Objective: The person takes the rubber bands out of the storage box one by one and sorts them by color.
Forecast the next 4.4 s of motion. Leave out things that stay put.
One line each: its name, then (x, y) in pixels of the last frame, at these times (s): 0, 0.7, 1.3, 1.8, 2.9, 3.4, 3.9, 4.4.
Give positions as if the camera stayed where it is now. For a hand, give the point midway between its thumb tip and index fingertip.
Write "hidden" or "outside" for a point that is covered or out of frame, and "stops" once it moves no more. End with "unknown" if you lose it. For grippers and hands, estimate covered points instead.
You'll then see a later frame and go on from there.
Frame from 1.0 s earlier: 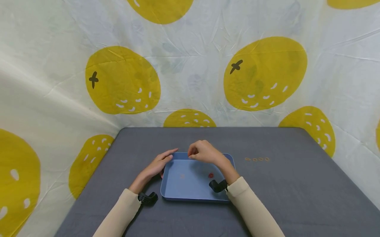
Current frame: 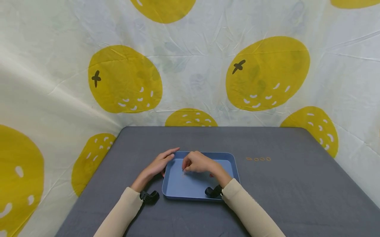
orange rubber band: (184, 175) (184, 175) (185, 175) (185, 172) (198, 161) (209, 157) (223, 155) (231, 153)
right hand: (187, 172) (187, 176) (188, 175) (189, 171) (201, 161) (215, 159) (229, 156) (236, 154)

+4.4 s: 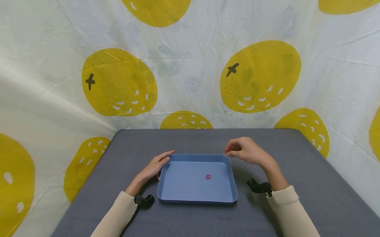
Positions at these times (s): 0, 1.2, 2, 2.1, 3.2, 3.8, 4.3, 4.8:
orange rubber band: (225, 155) (232, 151) (235, 149) (235, 149) (239, 148) (243, 147) stops
right hand: (231, 155) (238, 152) (241, 151) (241, 150) (245, 149) (249, 148) stops

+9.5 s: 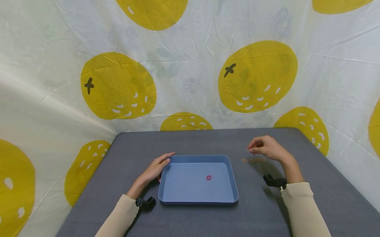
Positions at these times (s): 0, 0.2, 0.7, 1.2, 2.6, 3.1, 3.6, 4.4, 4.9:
orange rubber band: (248, 150) (248, 150) (248, 150) (249, 150) (267, 158) stops
right hand: (253, 151) (253, 151) (253, 151) (254, 151) (273, 158) (276, 161) (274, 155) (220, 158) (212, 172)

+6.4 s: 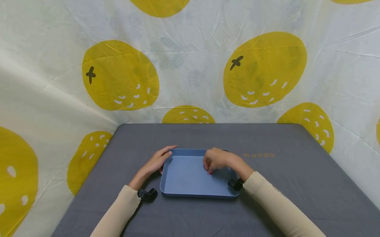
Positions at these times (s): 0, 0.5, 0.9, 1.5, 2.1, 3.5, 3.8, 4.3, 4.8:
red rubber band: (210, 172) (210, 171) (209, 165) (230, 156) (248, 157) (248, 162) stops
right hand: (212, 173) (213, 171) (214, 165) (235, 157) (254, 157) (255, 162) (253, 159) (238, 155) (215, 158)

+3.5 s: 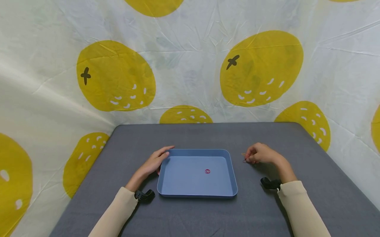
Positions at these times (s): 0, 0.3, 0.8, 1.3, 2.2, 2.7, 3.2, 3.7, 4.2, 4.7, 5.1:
red rubber band: hidden hidden hidden hidden (207, 172) (207, 172) (207, 169) (208, 165) (210, 158) (226, 153) (243, 155)
right hand: (252, 161) (251, 159) (235, 154) (212, 158) (211, 171) (211, 170) (212, 167) (211, 163) (214, 157) (230, 153) (248, 154)

